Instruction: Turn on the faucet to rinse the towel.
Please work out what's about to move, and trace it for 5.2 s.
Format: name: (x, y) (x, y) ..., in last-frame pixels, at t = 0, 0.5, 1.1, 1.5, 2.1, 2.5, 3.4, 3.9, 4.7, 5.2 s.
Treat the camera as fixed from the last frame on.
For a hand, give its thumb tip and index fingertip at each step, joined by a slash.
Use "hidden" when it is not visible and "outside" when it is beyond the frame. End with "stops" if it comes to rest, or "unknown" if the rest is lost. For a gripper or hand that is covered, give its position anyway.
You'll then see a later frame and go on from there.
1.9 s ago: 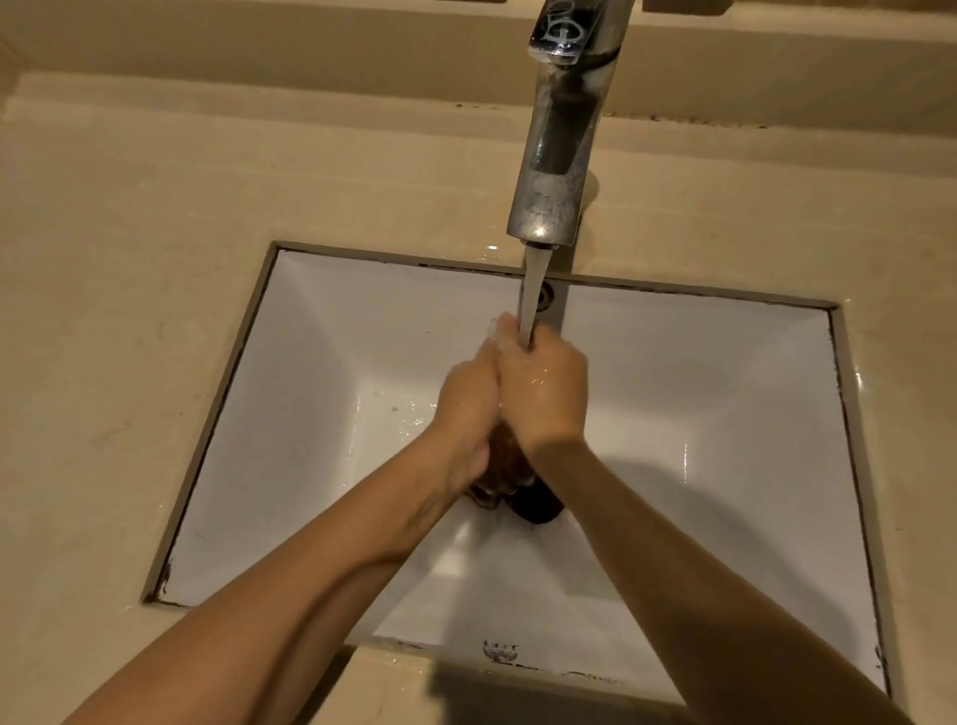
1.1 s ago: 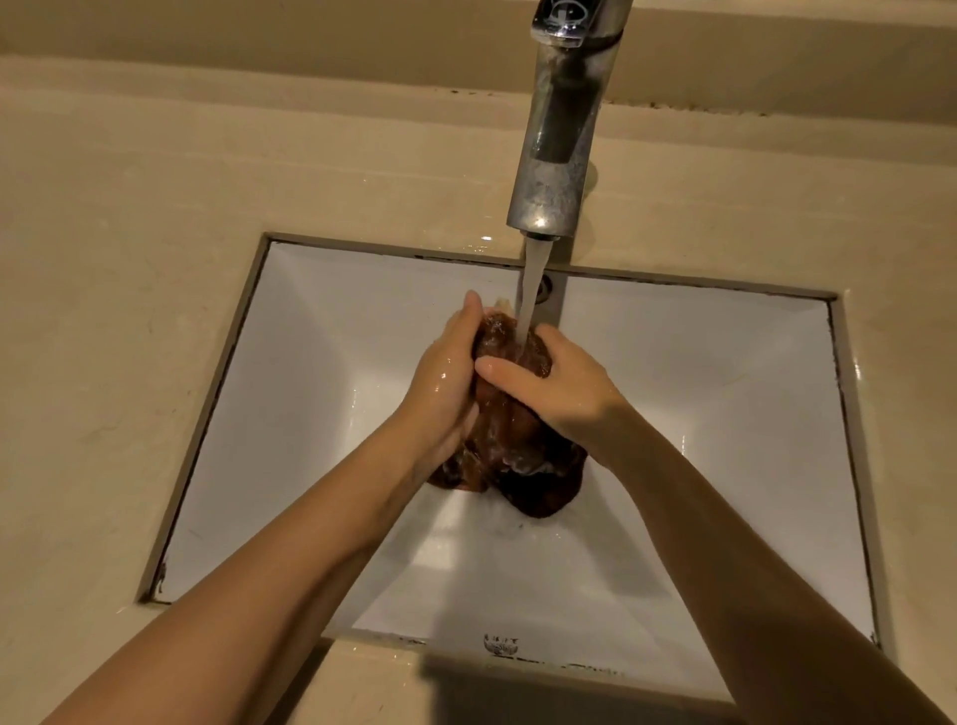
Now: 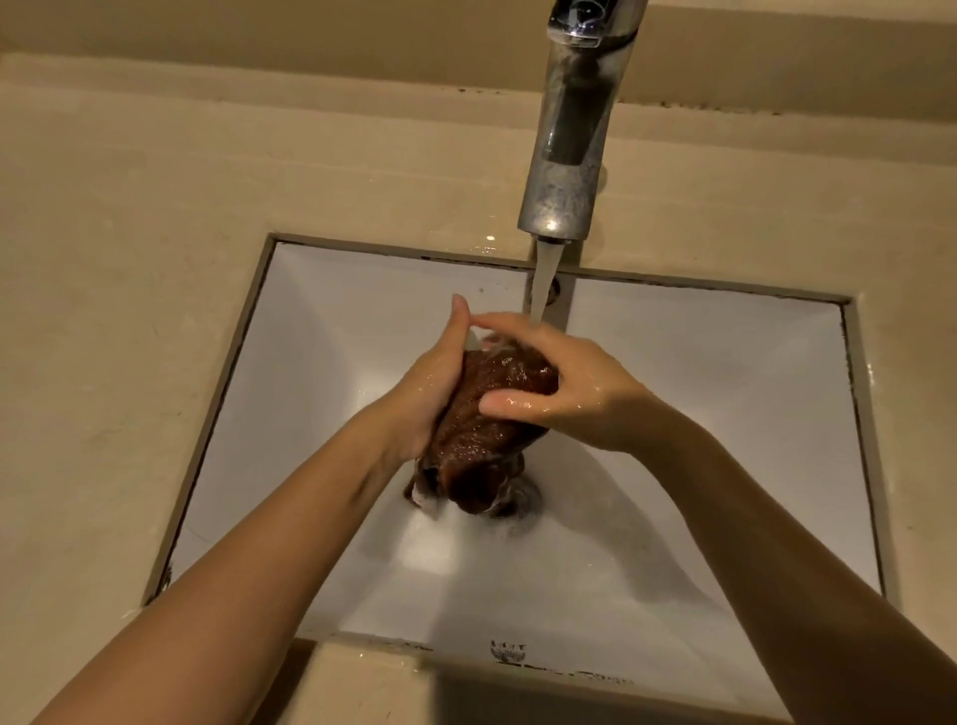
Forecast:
brown towel: (478, 426) (505, 389) (510, 382) (496, 382) (489, 381) (433, 363) (496, 378) (490, 424) (495, 399) (500, 413)
left hand: (467, 295)/(529, 368) (446, 351)/(462, 373) (468, 324)/(489, 325) (490, 341)/(516, 351) (490, 342)/(515, 348) (461, 322)/(491, 354) (543, 381)/(537, 381) (508, 411)/(524, 396) (488, 285)/(523, 325) (517, 303)/(553, 356)
right hand: (475, 388)/(463, 325) (497, 276)/(492, 304) (547, 319)/(531, 330) (513, 313)/(511, 332) (501, 293)/(501, 332) (478, 359)/(486, 343) (544, 324)/(523, 379) (513, 318)/(506, 282) (505, 336)/(511, 314) (558, 290)/(532, 315)

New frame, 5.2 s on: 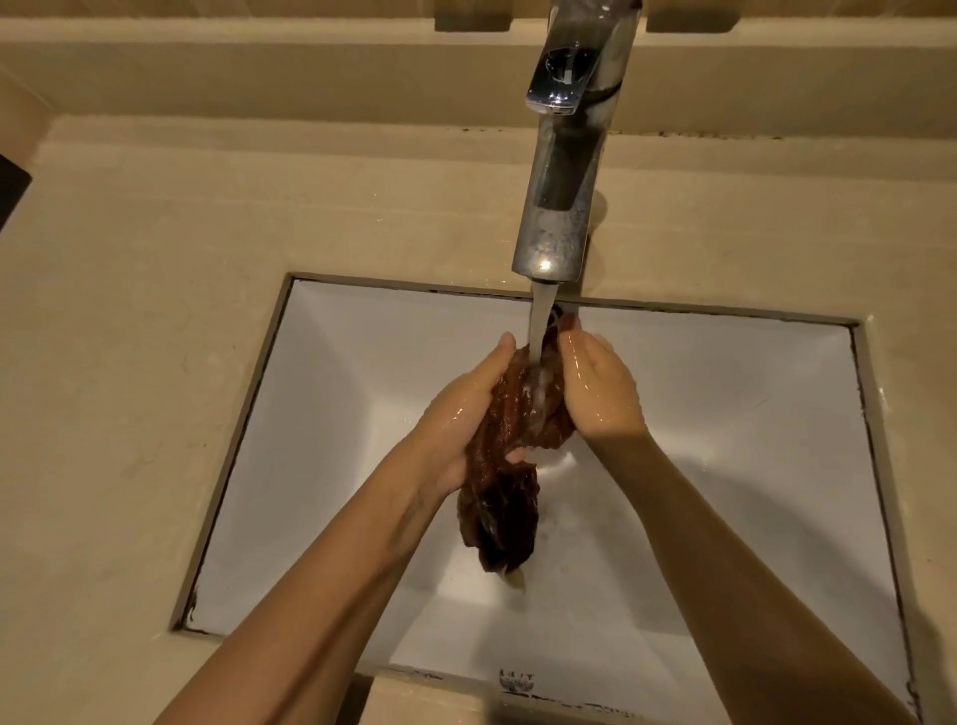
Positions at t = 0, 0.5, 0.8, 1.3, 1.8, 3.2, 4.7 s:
brown towel: (505, 441) (517, 410) (516, 399) (516, 422) (508, 430) (489, 428) (508, 436)
left hand: (519, 335)/(555, 385) (504, 335)/(563, 378) (481, 354)/(537, 400) (526, 346)/(553, 371) (498, 336)/(539, 366) (522, 376)/(545, 402) (504, 314)/(529, 331)
right hand: (559, 320)/(536, 343) (536, 291)/(527, 298) (584, 273)/(560, 281) (540, 322)/(538, 324) (531, 331)/(526, 347) (524, 380)/(527, 352) (508, 357)/(508, 364)

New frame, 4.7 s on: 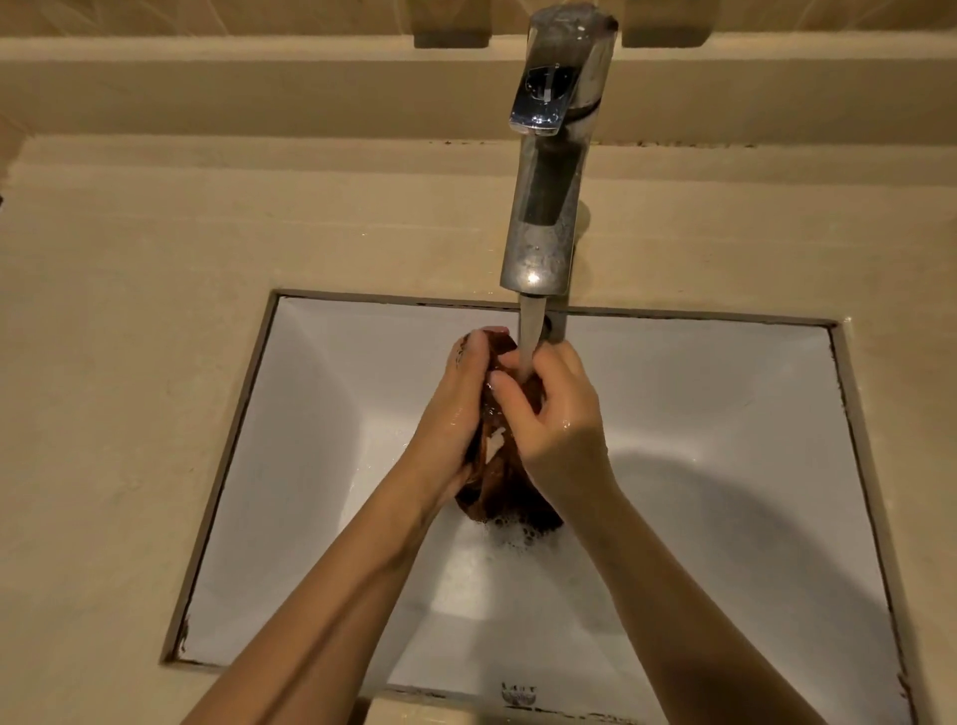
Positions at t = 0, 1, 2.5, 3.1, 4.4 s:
brown towel: (501, 448) (517, 434) (513, 435) (512, 438) (525, 453)
left hand: (493, 327)/(518, 342) (497, 344)/(523, 377) (476, 339)/(515, 360) (471, 321)/(537, 361) (520, 347)/(545, 376)
right hand: (499, 369)/(499, 376) (543, 342)/(531, 359) (510, 348)/(519, 337) (519, 350)/(509, 362) (550, 330)/(532, 347)

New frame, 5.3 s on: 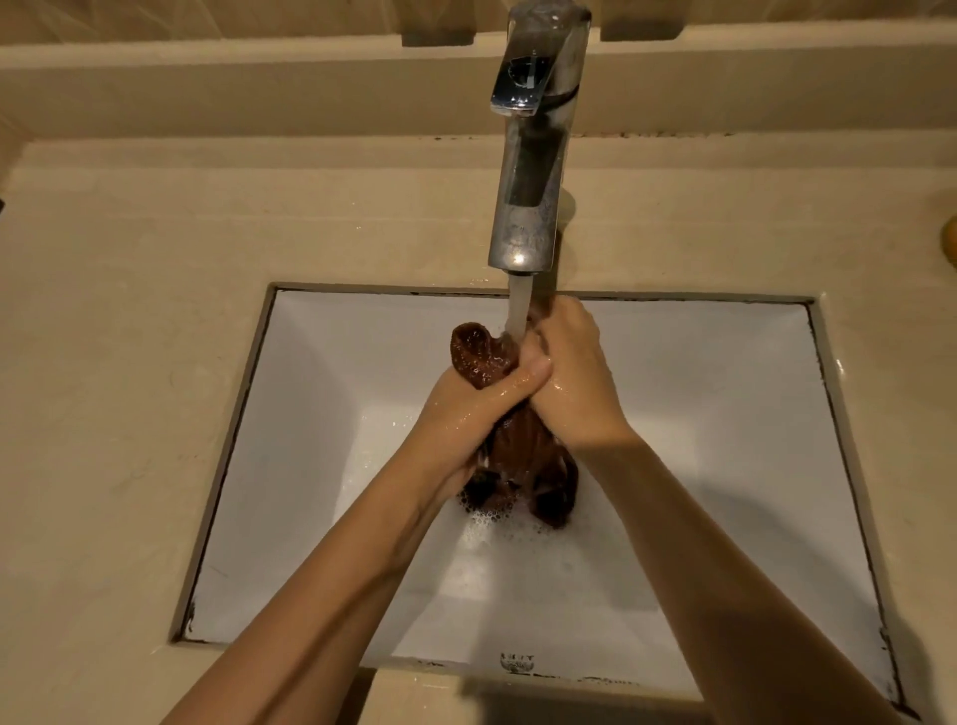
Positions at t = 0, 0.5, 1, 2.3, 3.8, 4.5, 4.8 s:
brown towel: (516, 433) (479, 378) (483, 367) (486, 363) (479, 405) (504, 388) (485, 370)
left hand: (546, 362)/(554, 351) (407, 262)/(432, 299) (487, 322)/(492, 333) (468, 353)/(476, 350) (507, 387)/(505, 385) (502, 303)/(543, 321) (478, 319)/(522, 342)
right hand: (515, 310)/(509, 315) (498, 397)/(494, 377) (483, 307)/(494, 323) (541, 404)/(531, 372) (504, 330)/(498, 364) (499, 324)/(508, 305) (497, 318)/(498, 342)

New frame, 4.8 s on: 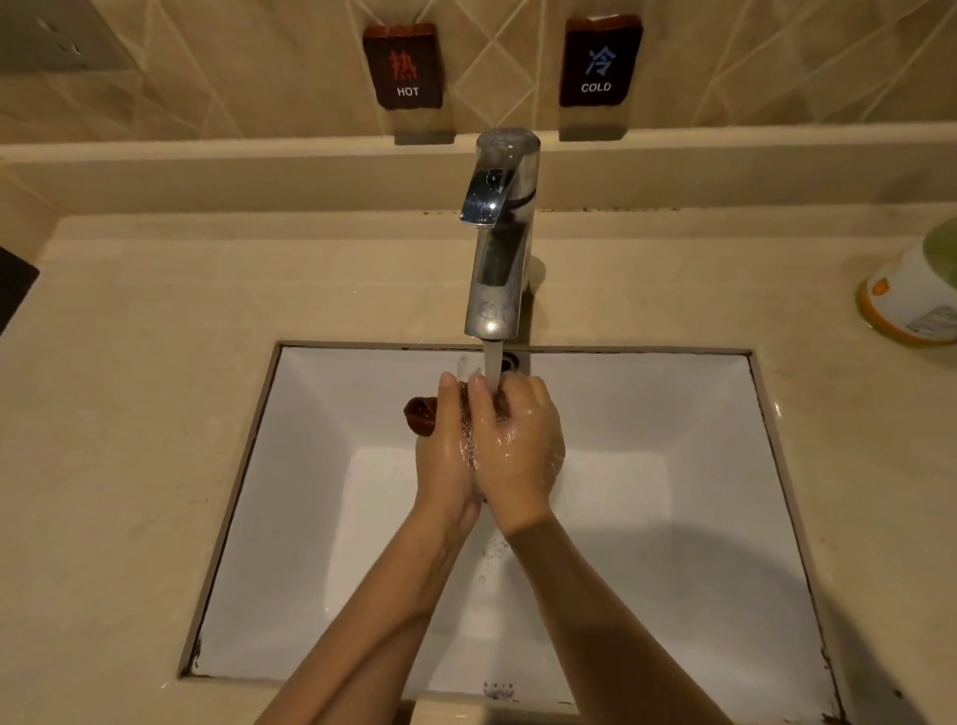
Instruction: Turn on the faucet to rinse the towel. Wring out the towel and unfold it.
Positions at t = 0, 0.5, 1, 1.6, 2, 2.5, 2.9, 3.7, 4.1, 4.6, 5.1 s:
brown towel: (465, 419) (487, 424) (504, 428) (514, 433) (505, 424) (505, 419) (479, 448) (477, 426) (458, 388) (475, 491) (471, 597)
left hand: (459, 373)/(497, 393) (459, 370)/(487, 398) (528, 389)/(538, 387) (513, 387)/(526, 395) (511, 375)/(521, 384) (507, 364)/(521, 376) (480, 372)/(507, 393) (425, 233)/(448, 282) (378, 207)/(351, 177) (391, 306)/(503, 328) (511, 630)/(545, 552)
right hand: (474, 374)/(477, 392) (521, 373)/(499, 399) (541, 363)/(513, 361) (521, 176)/(473, 235) (503, 157)/(451, 204) (496, 173)/(466, 235) (504, 392)/(494, 395) (542, 483)/(580, 343) (492, 441)/(503, 339) (471, 524)/(418, 337) (484, 356)/(481, 388)

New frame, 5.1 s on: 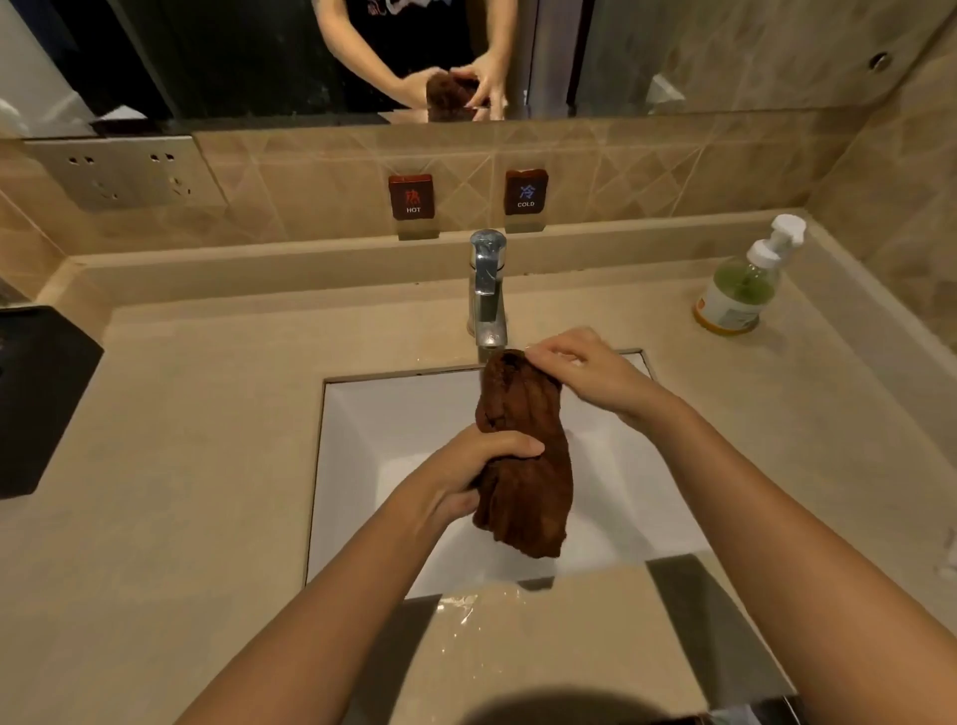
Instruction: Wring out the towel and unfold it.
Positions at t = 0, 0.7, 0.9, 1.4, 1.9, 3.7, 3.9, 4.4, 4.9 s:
brown towel: (523, 456) (540, 493) (538, 495) (547, 487) (577, 474) (603, 443) (591, 434) (573, 451) (564, 442)
left hand: (548, 458)/(555, 431) (582, 477)/(577, 466) (578, 478)/(572, 474) (588, 472)/(590, 471) (618, 457)/(617, 457) (636, 394)/(656, 415) (627, 405)/(632, 420) (585, 411)/(603, 411) (590, 427)/(599, 428)
right hand: (517, 330)/(508, 357) (519, 373)/(543, 408) (519, 378)/(534, 409) (543, 348)/(521, 390) (565, 328)/(595, 377) (606, 264)/(612, 329) (572, 283)/(609, 334) (548, 318)/(563, 366) (533, 316)/(563, 352)

